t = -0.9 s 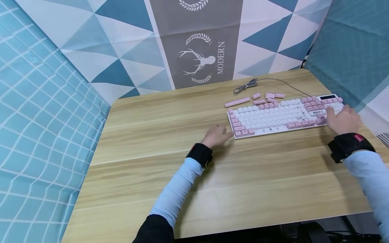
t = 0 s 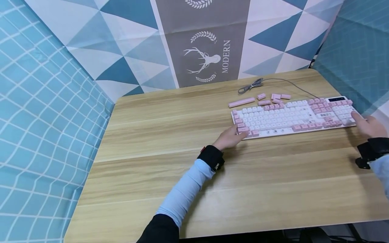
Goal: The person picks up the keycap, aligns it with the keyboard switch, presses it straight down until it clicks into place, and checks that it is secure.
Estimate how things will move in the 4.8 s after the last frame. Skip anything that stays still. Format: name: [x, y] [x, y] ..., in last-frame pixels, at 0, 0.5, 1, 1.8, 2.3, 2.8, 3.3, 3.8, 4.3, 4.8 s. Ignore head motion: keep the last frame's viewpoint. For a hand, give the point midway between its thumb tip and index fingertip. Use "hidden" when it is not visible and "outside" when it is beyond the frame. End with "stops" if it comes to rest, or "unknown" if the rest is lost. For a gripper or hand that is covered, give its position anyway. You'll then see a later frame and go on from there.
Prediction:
pink and white keyboard: [294, 118] [291, 119] [279, 124] [261, 132] [248, 137] [241, 140] [235, 142] [231, 143] stops
left hand: [243, 127] [238, 129] [221, 133] [200, 140] [185, 148] [177, 152] [170, 154] [166, 154] [166, 154] [207, 122]
right hand: [365, 116] [362, 118] [348, 124] [327, 127] [309, 130] [299, 131] [291, 132] [285, 134] [284, 141] [287, 153]

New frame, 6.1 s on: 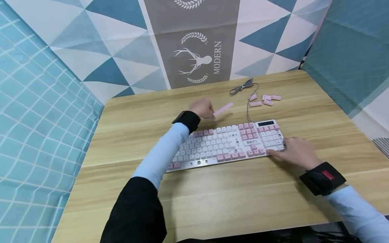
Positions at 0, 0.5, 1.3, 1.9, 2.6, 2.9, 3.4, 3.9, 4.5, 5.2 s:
long pink spacebar keycap: [222, 110] [202, 134] [197, 153] [195, 161] [196, 160] [196, 160] [196, 160] [196, 161] [196, 161] [199, 161]
left hand: [209, 118] [189, 142] [182, 159] [186, 162] [184, 160] [182, 160] [182, 162] [181, 164] [184, 163] [156, 159]

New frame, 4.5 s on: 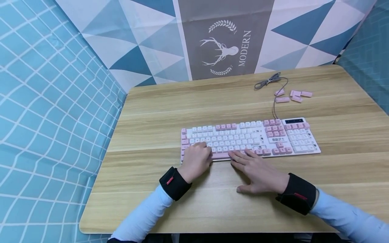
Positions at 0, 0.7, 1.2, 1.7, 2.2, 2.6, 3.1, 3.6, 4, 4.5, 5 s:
small pink keycap: [297, 99] [297, 99] [297, 99] [297, 99] [297, 99] [294, 100] [293, 105] [292, 108] [292, 108] [291, 106] [289, 108]
left hand: [207, 157] [180, 150] [187, 155] [190, 157] unknown
right hand: [232, 177] [304, 129] [306, 130] [310, 100] [299, 97] [297, 99] [298, 104] [296, 100] [300, 102] [288, 109] [284, 109]

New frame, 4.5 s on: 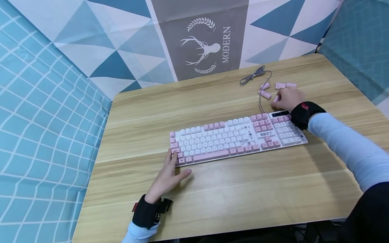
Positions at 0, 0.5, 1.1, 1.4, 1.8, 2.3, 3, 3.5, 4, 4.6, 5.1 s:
small pink keycap: [277, 99] [274, 102] [275, 111] [283, 114] [301, 122] [306, 133] stops
left hand: [179, 160] [179, 161] [180, 160] [180, 160] [181, 160] [181, 160] [291, 163] [294, 154] [297, 154] unknown
right hand: [274, 103] [269, 103] [270, 111] [278, 113] [298, 122] [302, 135] stops

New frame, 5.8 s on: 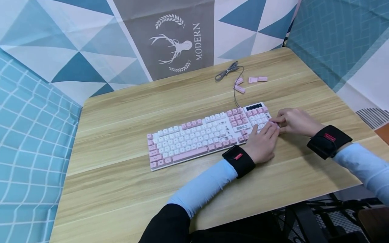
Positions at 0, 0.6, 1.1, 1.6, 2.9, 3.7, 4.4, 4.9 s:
left hand: [275, 141] [275, 141] [274, 142] [262, 141] [151, 158] stops
right hand: [272, 127] [273, 127] [272, 127] [270, 127] [266, 107] [259, 82] [261, 88] [264, 91]

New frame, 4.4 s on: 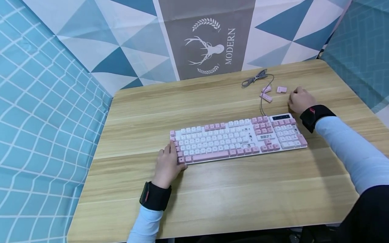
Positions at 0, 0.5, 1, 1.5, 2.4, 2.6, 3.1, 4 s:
small pink keycap: hidden hidden [295, 106] [297, 113] [301, 127] [300, 128] stops
right hand: [291, 98] [294, 101] [293, 105] [294, 112] [300, 125] [300, 126] [298, 129] [299, 131]

